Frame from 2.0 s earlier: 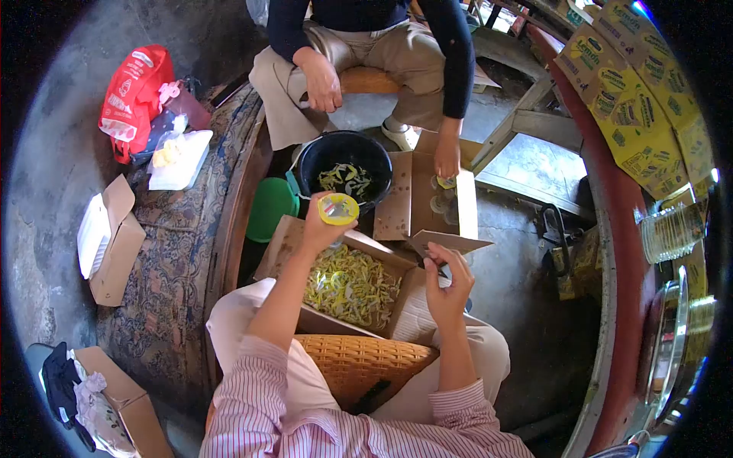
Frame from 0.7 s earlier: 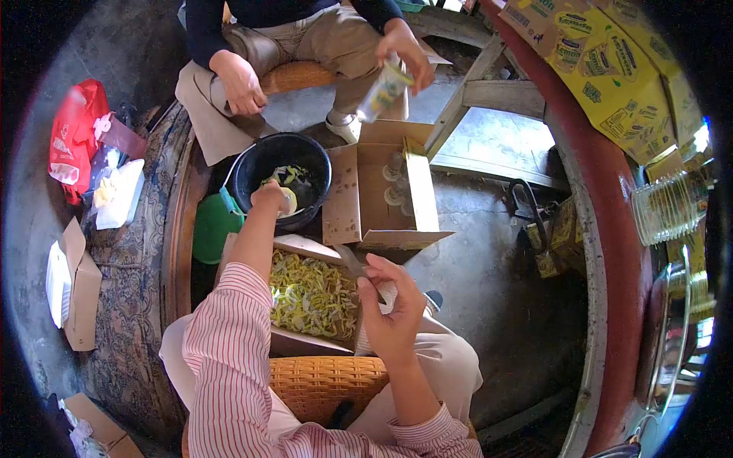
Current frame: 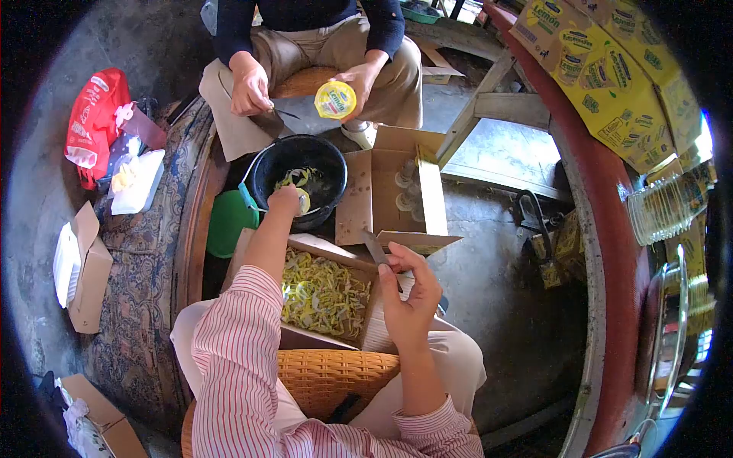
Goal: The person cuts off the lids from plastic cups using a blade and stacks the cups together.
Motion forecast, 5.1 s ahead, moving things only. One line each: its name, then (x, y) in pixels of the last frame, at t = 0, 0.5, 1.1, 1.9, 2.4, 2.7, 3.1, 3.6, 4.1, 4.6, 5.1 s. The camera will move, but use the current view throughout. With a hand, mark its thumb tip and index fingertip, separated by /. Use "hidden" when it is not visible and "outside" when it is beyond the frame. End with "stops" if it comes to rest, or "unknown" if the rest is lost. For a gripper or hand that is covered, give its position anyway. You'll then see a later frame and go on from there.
plastic cup with yellow lid: (301, 202) (303, 201) (259, 195) (276, 296) (272, 291) (272, 300) (279, 302) (288, 306) (303, 310) (296, 311) (294, 313)
small metal blade: (376, 248) (376, 248) (379, 250) (326, 298) (345, 308) (323, 316) (328, 312) (334, 312) (344, 307) (341, 311) (338, 314)
left hand: (299, 215)/(289, 192) (297, 203)/(293, 191) (282, 214)/(245, 181) (309, 328)/(255, 266) (304, 326)/(236, 269) (311, 329)/(235, 280) (318, 326)/(234, 287) (321, 320)/(239, 301) (336, 336)/(258, 293) (327, 341)/(256, 285) (327, 344)/(256, 288)
right hand: (384, 269)/(392, 247) (388, 269)/(395, 248) (377, 275)/(397, 249) (327, 320)/(334, 310) (341, 326)/(349, 322) (324, 332)/(332, 329) (327, 326)/(330, 326) (334, 325)/(335, 327) (346, 318)/(347, 317) (343, 325)/(346, 323) (339, 326)/(341, 328)

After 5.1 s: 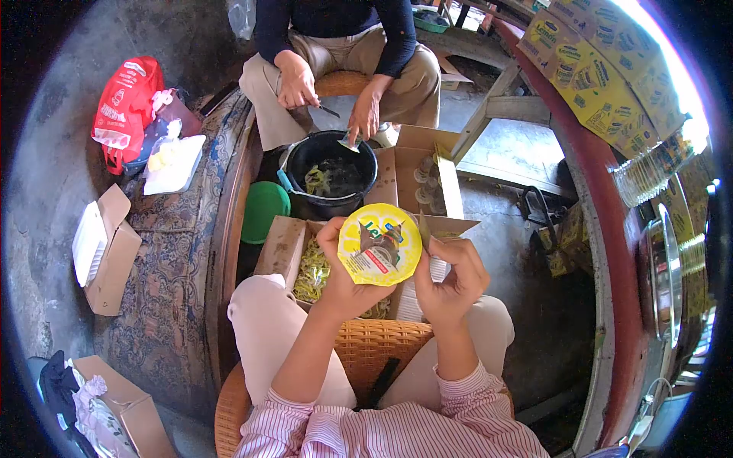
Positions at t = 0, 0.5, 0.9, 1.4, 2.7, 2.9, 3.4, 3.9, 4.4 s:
left hand: (402, 275)/(351, 221) (403, 293)/(359, 222) (393, 276)/(361, 209) (390, 272)/(369, 220) (401, 289)/(382, 230) (403, 284)/(381, 224) (404, 275)/(392, 231) (398, 279)/(387, 231) (404, 290)/(389, 235)

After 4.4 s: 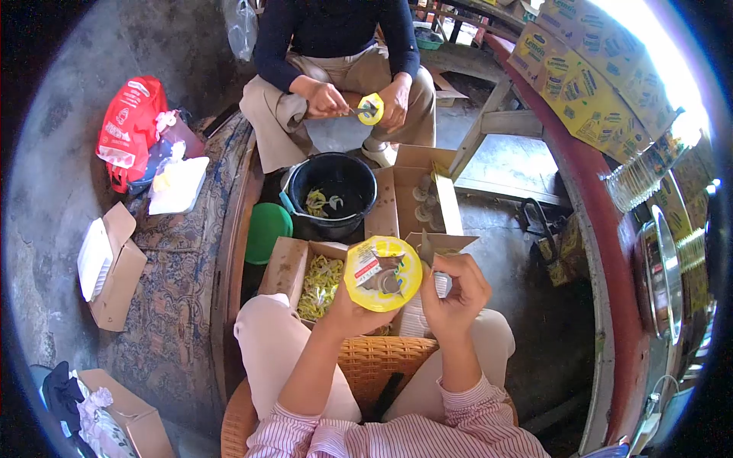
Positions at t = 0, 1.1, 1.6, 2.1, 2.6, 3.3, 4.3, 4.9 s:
plastic cup with yellow lid: (383, 273) (383, 277) (381, 274) (377, 267) (379, 272) (365, 267) stops
small metal blade: (426, 251) (420, 255) (419, 256) (417, 260) (414, 257) (401, 259) stops
left hand: (404, 306)/(388, 255) (402, 311)/(376, 249) (394, 308)/(374, 244) (394, 303)/(373, 244) (390, 309)/(374, 245) (394, 295)/(375, 247) (389, 297)/(370, 249) (386, 296)/(367, 243)
right hand: (426, 267)/(432, 259) (420, 272)/(426, 264) (421, 271)/(425, 262) (418, 272)/(423, 265) (421, 270)/(421, 262) (405, 271)/(406, 264) stops

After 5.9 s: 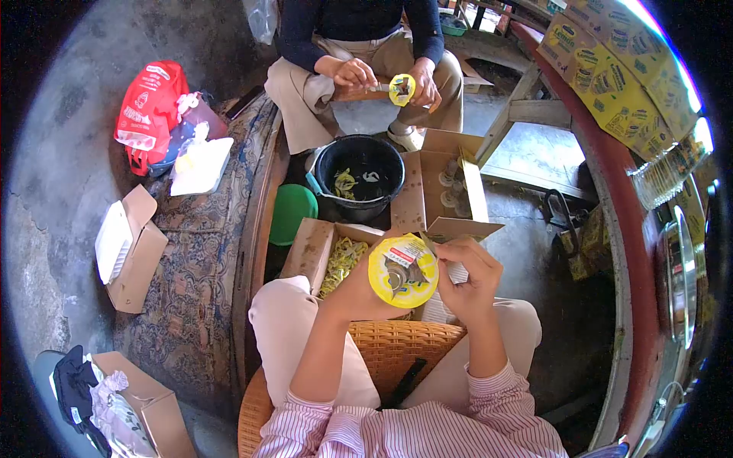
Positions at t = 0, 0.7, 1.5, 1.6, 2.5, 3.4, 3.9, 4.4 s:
plastic cup with yellow lid: (403, 270) (403, 247) (407, 248) (407, 250) (399, 250) (404, 255) (403, 246) (406, 252)
small metal blade: (429, 244) (443, 237) stops
left hand: (416, 308)/(409, 238) (424, 281)/(403, 222) (427, 278)/(407, 224) (426, 282)/(409, 225) (424, 282)/(397, 224) (422, 289)/(400, 232) (418, 279)/(409, 227) (418, 284)/(408, 234)
right hand: (437, 258)/(437, 248) (444, 253)/(449, 244) stops

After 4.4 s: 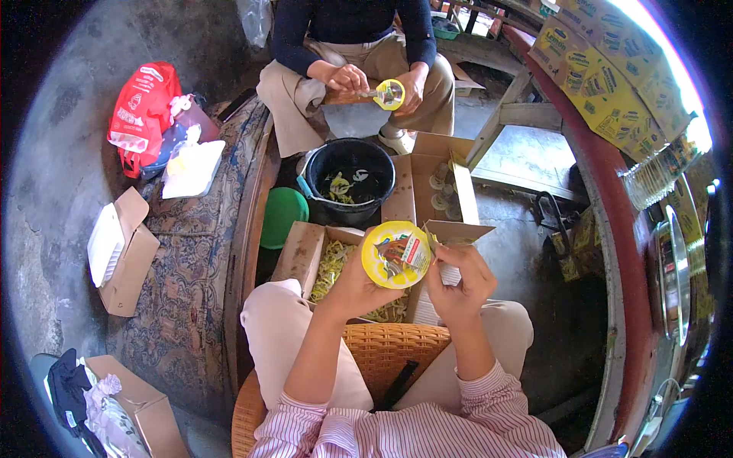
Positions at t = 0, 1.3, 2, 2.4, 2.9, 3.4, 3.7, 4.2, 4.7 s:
plastic cup with yellow lid: (396, 254) (390, 254) (392, 261) (387, 240) (397, 249) (395, 258) (391, 255) (386, 247) (389, 245)
left hand: (408, 286)/(398, 237) (416, 285)/(390, 227) (412, 295)/(396, 233) (406, 271)/(385, 223) (412, 282)/(395, 228) (404, 294)/(396, 236) (412, 286)/(394, 230) (411, 276)/(383, 222) (414, 273)/(387, 222)

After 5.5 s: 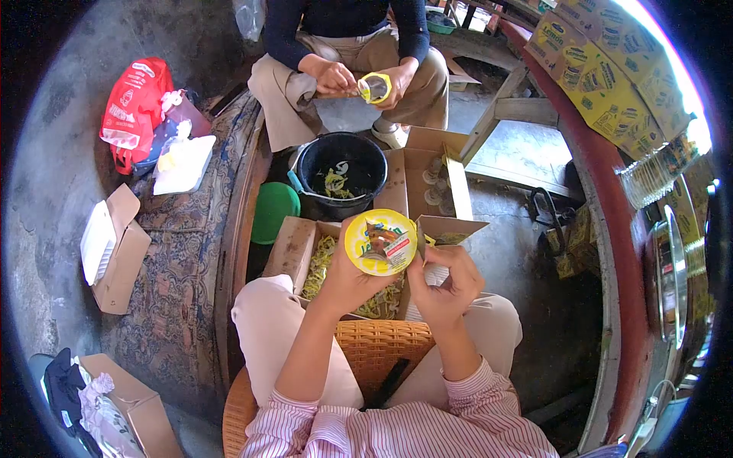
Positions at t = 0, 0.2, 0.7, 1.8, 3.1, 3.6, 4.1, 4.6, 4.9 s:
plastic cup with yellow lid: (380, 242) (387, 246) (381, 244) (388, 254) (373, 247) (315, 225) (330, 227) (324, 221) (330, 221)
small metal blade: (420, 243) (427, 240) (423, 241) (428, 240) (426, 241) (385, 251) (386, 273) (392, 283) (397, 272)
left hand: (403, 271)/(380, 222) (408, 275)/(384, 226) (404, 277)/(374, 219) (403, 290)/(384, 226) (396, 280)/(371, 222) (346, 246)/(313, 206) (353, 250)/(322, 205) (346, 240)/(317, 207) (348, 243)/(324, 206)
right hand: (416, 254)/(426, 251) (422, 252)/(430, 245) (423, 252)/(431, 249) (427, 254)/(433, 246) (422, 258)/(433, 252) (398, 267)/(397, 254) (397, 281)/(392, 235) (406, 289)/(387, 257) (411, 278)/(398, 242)

